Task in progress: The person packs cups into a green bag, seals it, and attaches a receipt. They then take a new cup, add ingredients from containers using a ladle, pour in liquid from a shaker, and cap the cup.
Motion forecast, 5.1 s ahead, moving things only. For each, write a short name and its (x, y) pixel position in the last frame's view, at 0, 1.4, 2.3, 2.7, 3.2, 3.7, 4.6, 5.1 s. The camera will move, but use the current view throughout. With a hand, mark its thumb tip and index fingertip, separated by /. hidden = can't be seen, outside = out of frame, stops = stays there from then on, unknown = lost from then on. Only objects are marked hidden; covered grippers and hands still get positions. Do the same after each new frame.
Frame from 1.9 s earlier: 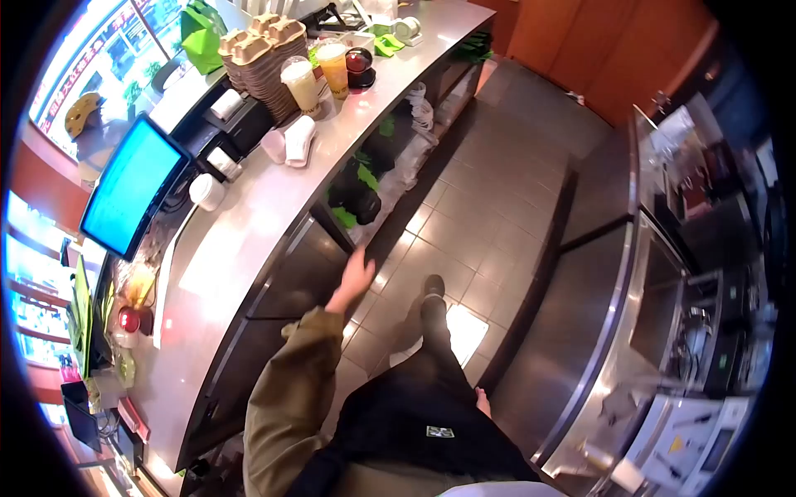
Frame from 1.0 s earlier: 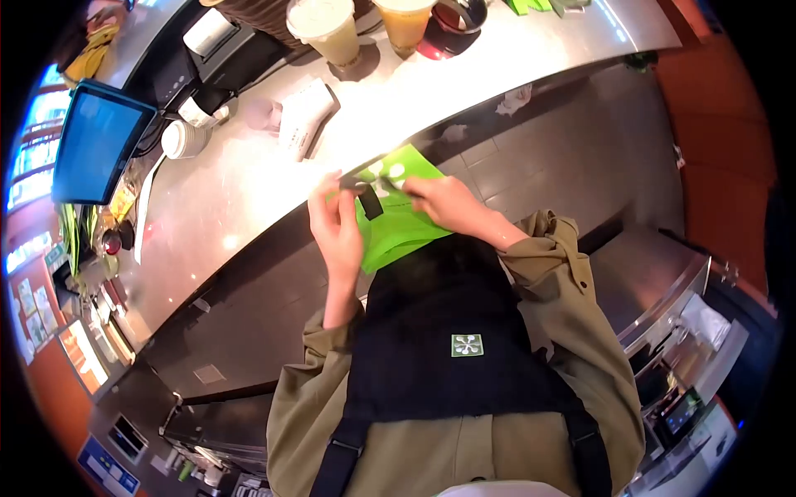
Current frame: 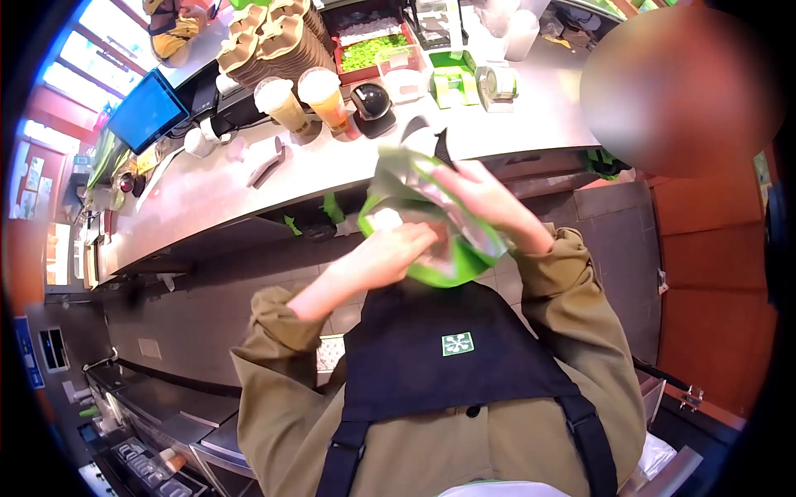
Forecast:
green insulated bag with black handles: (429, 217) (385, 281) (371, 269) (344, 302) (294, 165) (266, 127) (279, 124) (277, 123)
brown pulp cup carrier: (239, 45) (239, 45) (239, 45) (239, 45) (239, 45) (239, 45) outside (277, 102)
left hand: (423, 258)/(433, 243) (402, 256)/(397, 249) (348, 302)/(349, 293) (319, 279)/(318, 270) (278, 155)/(276, 152) (260, 115)/(259, 114) (229, 13)/(205, 10) (255, 117)/(266, 107)
right hand: (431, 173)/(420, 178) (479, 204)/(447, 194) (443, 280)/(439, 174) (450, 269)/(428, 255) (327, 166)/(307, 152) (310, 117)/(306, 116) (323, 101)/(318, 102) (324, 105)/(326, 94)

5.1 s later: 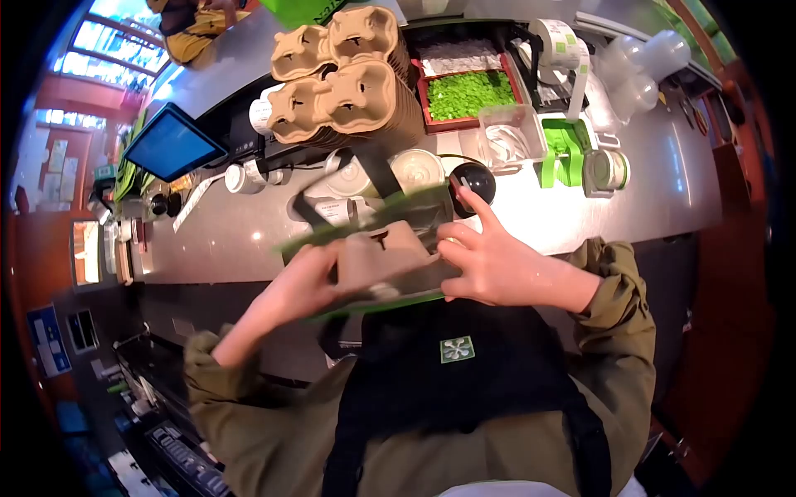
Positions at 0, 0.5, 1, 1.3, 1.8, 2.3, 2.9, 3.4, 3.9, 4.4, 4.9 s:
green insulated bag with black handles: (373, 255) (392, 263) (380, 252) (391, 243) (392, 234) (413, 227) (396, 225) (390, 225) (393, 229) (403, 236) (393, 245)
brown pulp cup carrier: (383, 257) (403, 240) (407, 232) (445, 206) stops
lidded cup of pale drink: (348, 171) (348, 171) (348, 171) (352, 173) (223, 209) (380, 241) (373, 244) (357, 248) (353, 248) (373, 247) (366, 246)
left hand: (357, 286)/(367, 262) (398, 250)/(396, 243) (446, 254)/(438, 244) (347, 195)/(340, 151) (226, 246)/(167, 184) (389, 265)/(383, 193) (367, 264)/(369, 216) (349, 267)/(366, 216) (347, 268)/(365, 219) (376, 260)/(378, 220) (410, 186)/(436, 150)
right hand: (457, 294)/(461, 282) (453, 306)/(451, 301) (458, 284)/(459, 282) (470, 290)/(477, 281) (466, 282)/(473, 274) (461, 284)/(472, 274) (467, 275)/(477, 265) (460, 270)/(469, 264) (456, 269)/(463, 267) (463, 269)/(471, 268) (463, 274)/(469, 271)

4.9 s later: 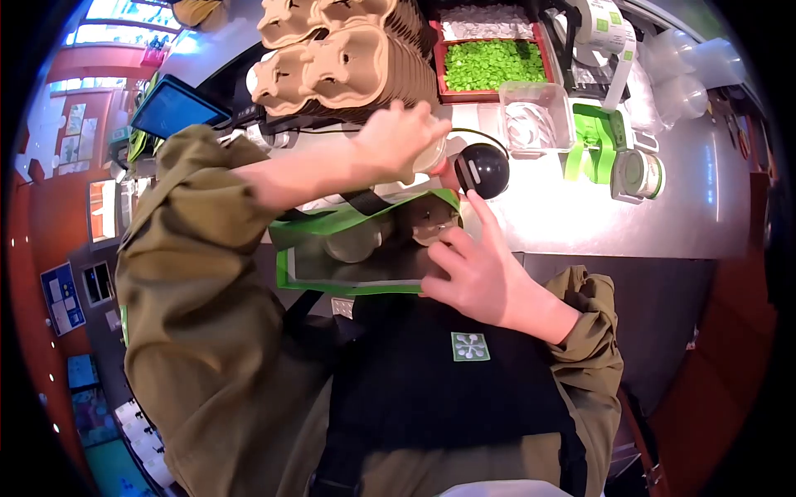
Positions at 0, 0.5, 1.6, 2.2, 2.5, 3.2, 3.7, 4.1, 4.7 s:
green insulated bag with black handles: (367, 245) (368, 231) (375, 235) (382, 232) (399, 215) (375, 226) (342, 232) (340, 236) (366, 232)
lidded cup of orange drink: (423, 149) (277, 335) (426, 226) (429, 221) stops
white wrapped straws: hidden hidden hidden hidden hidden hidden (341, 251) (357, 228) (331, 241)
left hand: (405, 170)/(438, 130) (235, 395)/(218, 280) (411, 242)/(440, 215) (437, 247)/(466, 211) (446, 229)/(458, 206) (443, 220)/(462, 190) (349, 277)/(335, 262) (319, 299)/(311, 290) (330, 292)/(302, 254)
right hand: (441, 286)/(449, 284) (435, 301)/(444, 281) (467, 300)/(475, 280) unknown

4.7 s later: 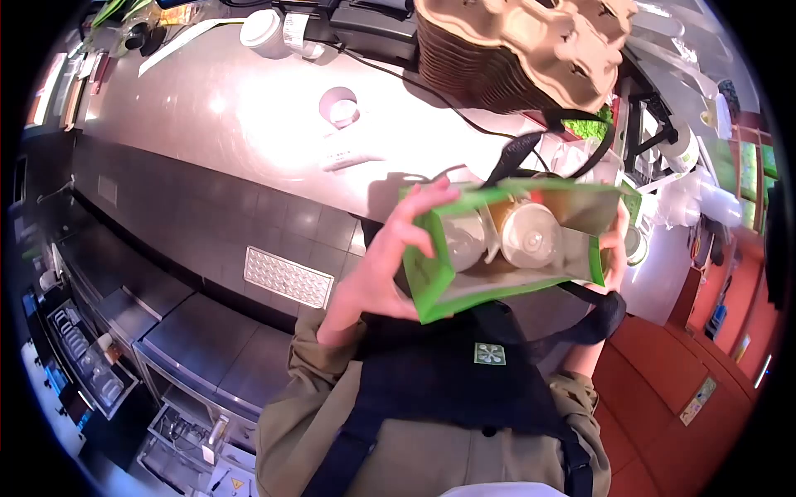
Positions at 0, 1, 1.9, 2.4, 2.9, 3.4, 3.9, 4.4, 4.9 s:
green insulated bag with black handles: (516, 246) (557, 248) (532, 199) (537, 201) (505, 239) (504, 253) (488, 209) (482, 221) (482, 221)
long printed receipt: (352, 154) (352, 154) (352, 154) (352, 154) hidden hidden hidden (351, 155) (283, 172)
left hand: (450, 310)/(432, 250) (658, 210)/(671, 205) (454, 269)/(451, 233) (476, 230)/(451, 204) (472, 226)/(469, 216) (447, 230)/(473, 237) (542, 266)/(529, 247) (326, 159)/(327, 158) (275, 177)/(275, 170)
right hand: (574, 277)/(589, 243) (615, 213)/(614, 206) (599, 258)/(602, 231) (595, 238)/(599, 238) (574, 250)/(603, 239) (566, 267)/(573, 262) (539, 255)/(551, 251) (508, 330)/(523, 324) (331, 164)/(339, 139)

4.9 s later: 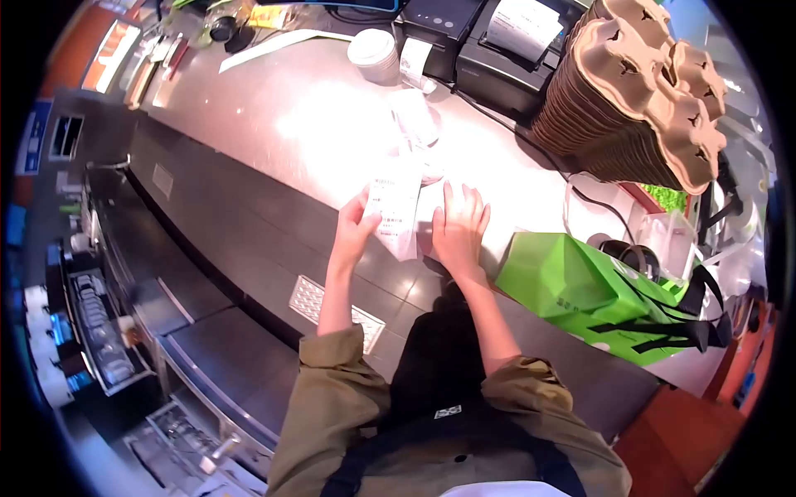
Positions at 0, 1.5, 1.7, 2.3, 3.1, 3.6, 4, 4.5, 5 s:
long printed receipt: (396, 209) (341, 110) (341, 110) (281, 5) (561, 360) (625, 378) (641, 307) (710, 330) (745, 296)
curled paper receipt: (414, 116) (421, 115) (420, 95) (434, 113) stops
curled paper receipt: (423, 164) (423, 164) (451, 157) (476, 111) (477, 132) stops
left hand: (380, 213)/(378, 204) (397, 112)/(390, 106) (393, 83)/(391, 92) outside (548, 416)/(582, 410) (636, 369)/(645, 354) (651, 312)/(642, 290) (696, 349)/(695, 341) (731, 273)/(725, 275)
right hand: (439, 211)/(450, 185) (435, 142)/(439, 131) (466, 145)/(474, 142) (491, 116)/(514, 104) (698, 429)/(708, 417) (643, 317)/(670, 288) (650, 328)/(675, 300) (722, 311)/(715, 285) (742, 290)/(738, 284)

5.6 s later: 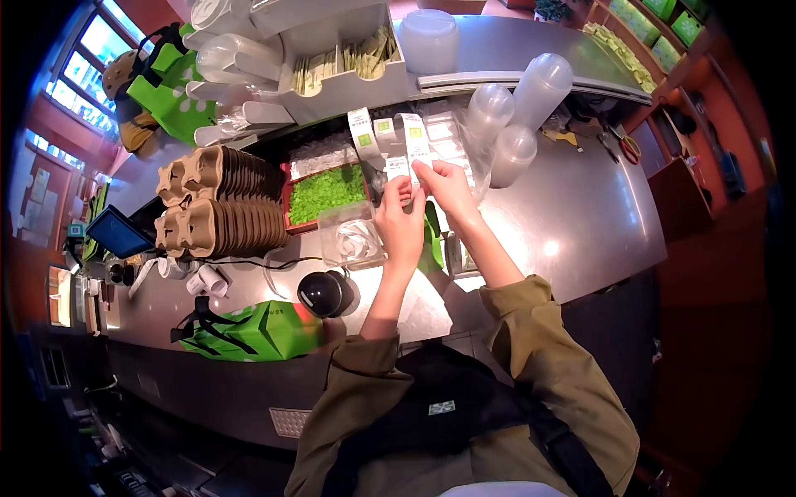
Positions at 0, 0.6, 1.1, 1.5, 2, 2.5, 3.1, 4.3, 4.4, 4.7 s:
green insulated bag with black handles: (251, 331) (251, 331) (251, 331) (251, 331) (251, 331) (259, 322) (265, 330) (129, 158) (133, 150) (138, 145)
long printed receipt: (404, 174) (423, 207) (461, 311) (416, 406) (265, 442) (236, 385) (219, 377) hidden hidden hidden
white and green sealing sticker: (419, 168) (421, 237) (394, 336) (377, 345) (242, 403) (221, 346) (212, 349) hidden hidden hidden
left hand: (421, 190)/(408, 180) (418, 257)/(409, 251) (364, 326)/(357, 306) (350, 334)/(349, 309) (224, 397)/(221, 392) (208, 344)/(200, 340) (215, 345)/(206, 345) (122, 372)/(121, 366) (124, 377)/(123, 372) (143, 415)/(141, 411)
right hand: (416, 165)/(416, 180) (434, 164)/(426, 181) (483, 306)/(459, 280) (442, 384)/(400, 365) (300, 433)/(254, 421) (257, 373)/(231, 355) (232, 347)/(236, 333) (96, 148)/(99, 140) stops

